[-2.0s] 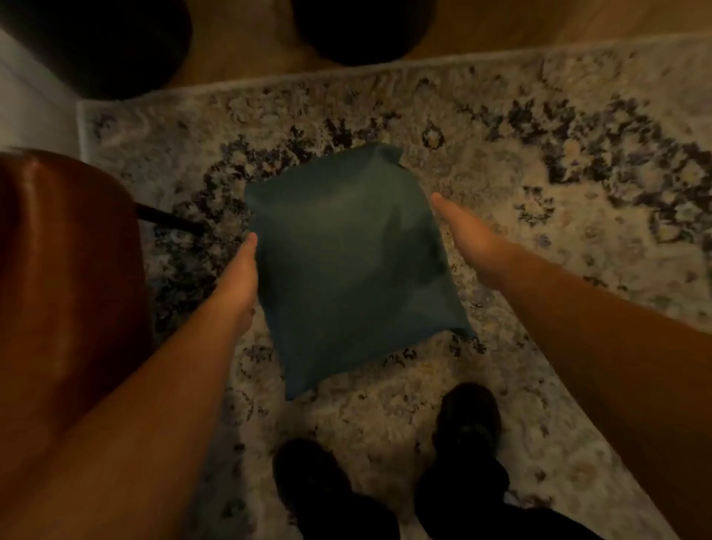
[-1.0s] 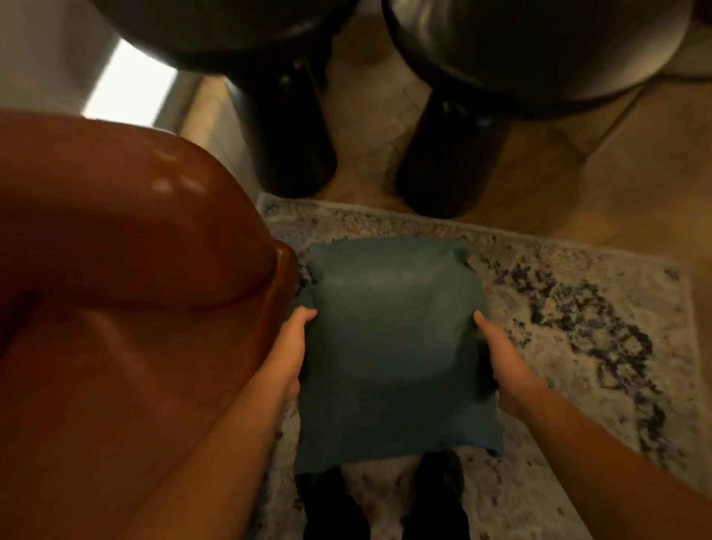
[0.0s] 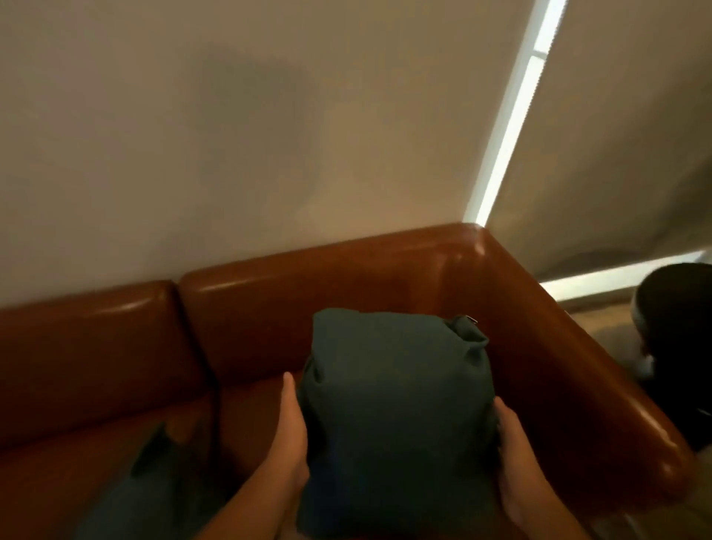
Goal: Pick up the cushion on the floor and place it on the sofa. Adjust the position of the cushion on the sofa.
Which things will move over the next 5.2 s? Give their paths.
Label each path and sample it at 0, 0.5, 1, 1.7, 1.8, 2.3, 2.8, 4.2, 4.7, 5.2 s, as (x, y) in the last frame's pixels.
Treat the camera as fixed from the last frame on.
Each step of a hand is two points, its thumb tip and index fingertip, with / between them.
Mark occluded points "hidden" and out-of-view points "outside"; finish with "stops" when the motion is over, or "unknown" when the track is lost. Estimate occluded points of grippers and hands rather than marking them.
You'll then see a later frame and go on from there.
teal cushion: (398, 423) (381, 329) (386, 325) (387, 335) (387, 335) (389, 337) (389, 336) (287, 383) stops
teal cushion: (150, 495) (150, 495) (150, 495) (150, 495) (150, 495) (150, 495) (150, 495) outside outside outside
left hand: (291, 369)/(333, 384) (299, 319)/(316, 329) (325, 328)/(326, 330) (329, 341)/(327, 340) (329, 343)/(324, 342) (327, 341)/(322, 341) (326, 341)/(309, 346) (52, 529)/(49, 515) (102, 508)/(89, 499) (91, 521)/(85, 501)
right hand: (488, 395)/(465, 404) (447, 312)/(433, 320) (446, 315)/(437, 318) (444, 328)/(443, 327) (444, 329)/(443, 327) (445, 330)/(443, 323) (452, 327)/(445, 329) outside unknown

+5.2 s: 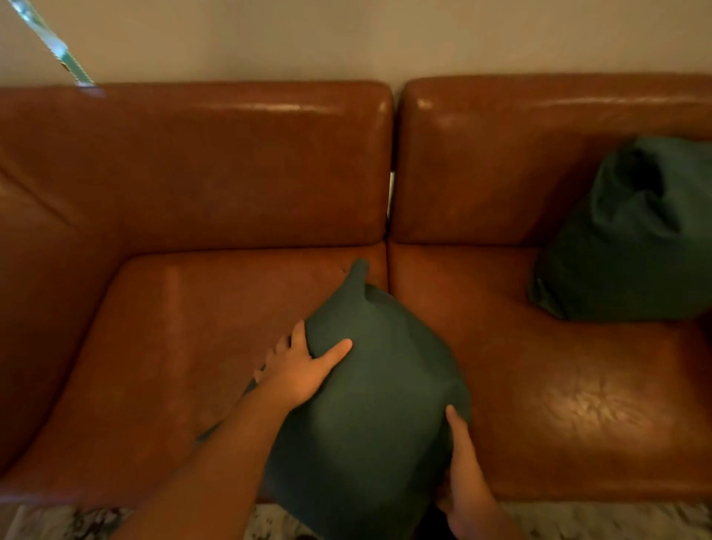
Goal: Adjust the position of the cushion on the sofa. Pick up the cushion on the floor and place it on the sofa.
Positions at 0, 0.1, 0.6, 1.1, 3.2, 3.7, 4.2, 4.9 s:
teal cushion: (365, 406) (364, 410) (361, 414) (396, 295) (395, 227) (384, 239) stops
left hand: (349, 338)/(305, 317) (349, 340)/(304, 317) (349, 333)/(314, 312) (279, 244)/(323, 257) (309, 216)/(303, 224) unknown
right hand: (446, 405)/(445, 429) (444, 399)/(442, 424) (446, 401)/(437, 411) (525, 294)/(493, 280) (482, 218)/(474, 224) unknown

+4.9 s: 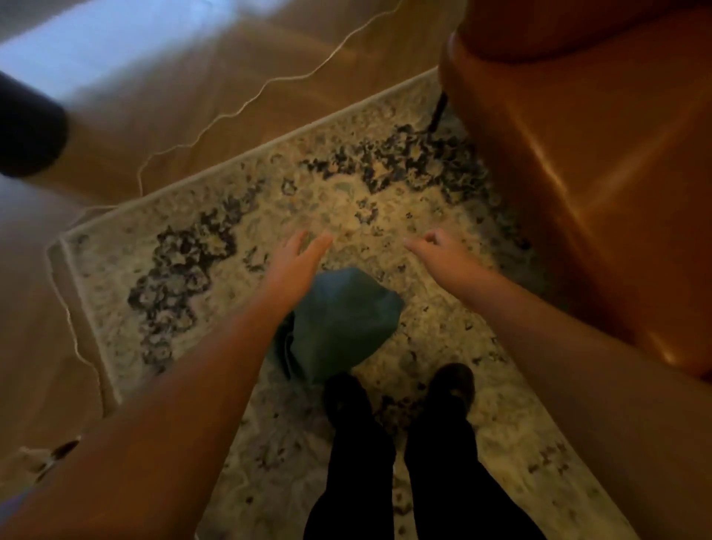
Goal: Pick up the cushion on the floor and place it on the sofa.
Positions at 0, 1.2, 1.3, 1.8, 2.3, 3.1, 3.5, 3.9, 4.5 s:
teal cushion: (338, 323) (337, 300) (335, 299) (337, 300) (406, 270) outside outside outside outside
left hand: (327, 231)/(308, 228) (285, 334)/(263, 324) (290, 333)/(257, 325) (298, 332)/(270, 325) (379, 272)/(360, 263) outside outside outside outside
right hand: (403, 234)/(415, 239) (360, 311)/(387, 299) (358, 310)/(387, 298) (369, 306)/(378, 305) (466, 283)/(489, 274) outside outside outside outside

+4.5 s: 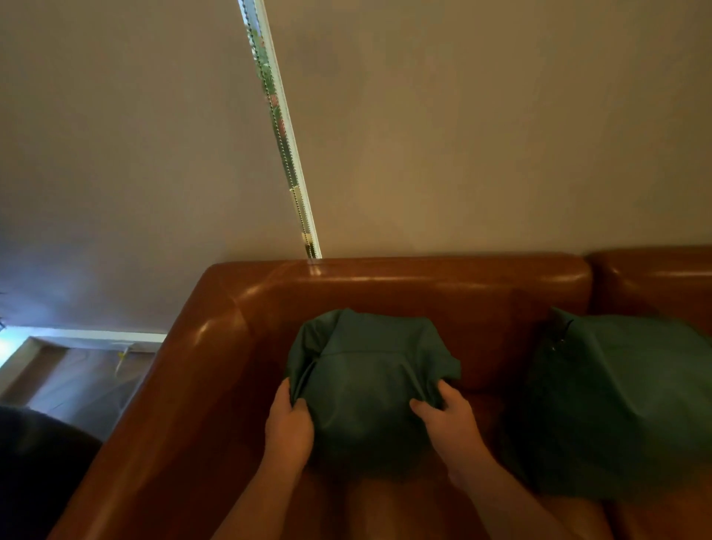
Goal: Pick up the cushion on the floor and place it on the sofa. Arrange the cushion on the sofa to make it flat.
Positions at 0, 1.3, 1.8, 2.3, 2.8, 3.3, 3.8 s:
teal cushion: (367, 390) (371, 400) (364, 409) (364, 409) (372, 399) stops
left hand: (297, 398)/(291, 377) (298, 405)/(263, 394) (270, 480)/(246, 431) (284, 444)/(309, 396) (321, 378)/(332, 357) (317, 370)/(317, 379) (307, 339)/(307, 346)
right hand: (412, 399)/(428, 380) (429, 420)/(464, 389) (458, 457)/(490, 402) (413, 427)/(428, 369) (346, 399)/(357, 353) (353, 407)/(364, 361) (355, 398)/(366, 353)

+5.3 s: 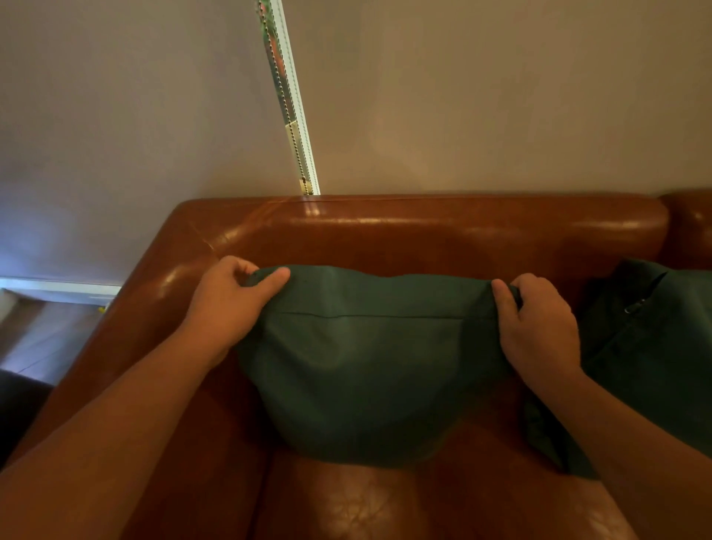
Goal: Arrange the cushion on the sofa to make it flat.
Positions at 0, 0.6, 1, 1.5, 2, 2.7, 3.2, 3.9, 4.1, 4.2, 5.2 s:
teal cushion: (369, 359) (382, 370) (365, 365) (367, 360) (385, 368) (380, 332) (373, 343) (381, 326) (381, 325) (379, 328) (377, 355)
left hand: (286, 268)/(266, 278) (289, 306)/(296, 320) (253, 298)/(236, 302) (245, 266)/(226, 305) (249, 272)/(241, 285) (361, 396)/(369, 342) (312, 395)/(301, 338) (363, 404)/(350, 352) (361, 409)/(350, 353) (357, 415)/(347, 361) (327, 428)/(302, 353)
right hand: (499, 282)/(507, 306) (504, 302)/(504, 293) (513, 274)/(513, 293) (501, 270)/(511, 295) (471, 396)/(482, 341) (393, 373)/(390, 314) (464, 371)/(500, 311) (409, 413)/(390, 377) (430, 407)/(409, 378) (434, 412)/(412, 384) (560, 453)/(537, 371)

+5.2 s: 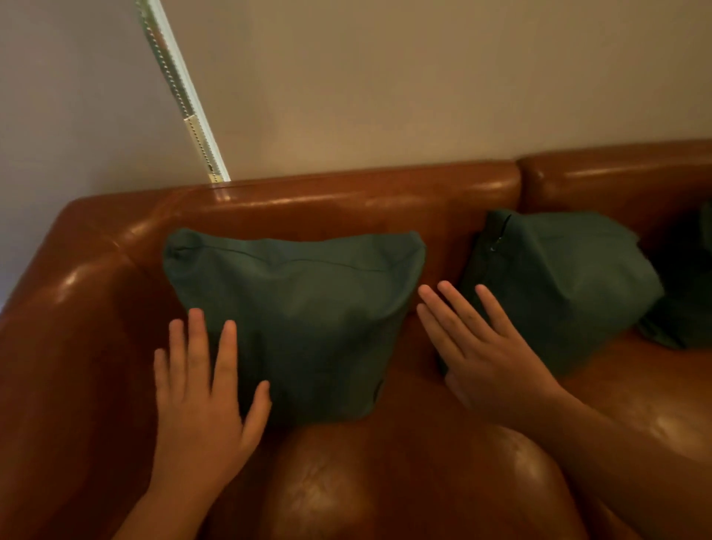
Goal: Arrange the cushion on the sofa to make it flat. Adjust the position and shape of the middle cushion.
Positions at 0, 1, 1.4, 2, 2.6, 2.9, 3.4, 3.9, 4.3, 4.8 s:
teal cushion: (562, 287) (562, 287) (553, 292) (533, 294) (542, 289) (538, 292) (526, 281) (524, 276) (525, 278) (505, 285)
left hand: (258, 387)/(222, 322) (651, 377)/(656, 313) (553, 228)/(529, 197) (506, 210)/(478, 212) (490, 198)/(482, 231) (504, 196)/(477, 211) (577, 339)/(610, 301) (570, 315)/(587, 265) (517, 326)/(528, 270) (608, 353)/(577, 315)
right hand: (447, 361)/(423, 300) (711, 382)/(681, 311) (670, 239)/(656, 235) (628, 234)/(649, 239) (650, 200)/(664, 215) (686, 189)/(696, 178) (579, 319)/(565, 283) (584, 298)/(575, 253) (633, 283)/(644, 228) (584, 372)/(559, 354)

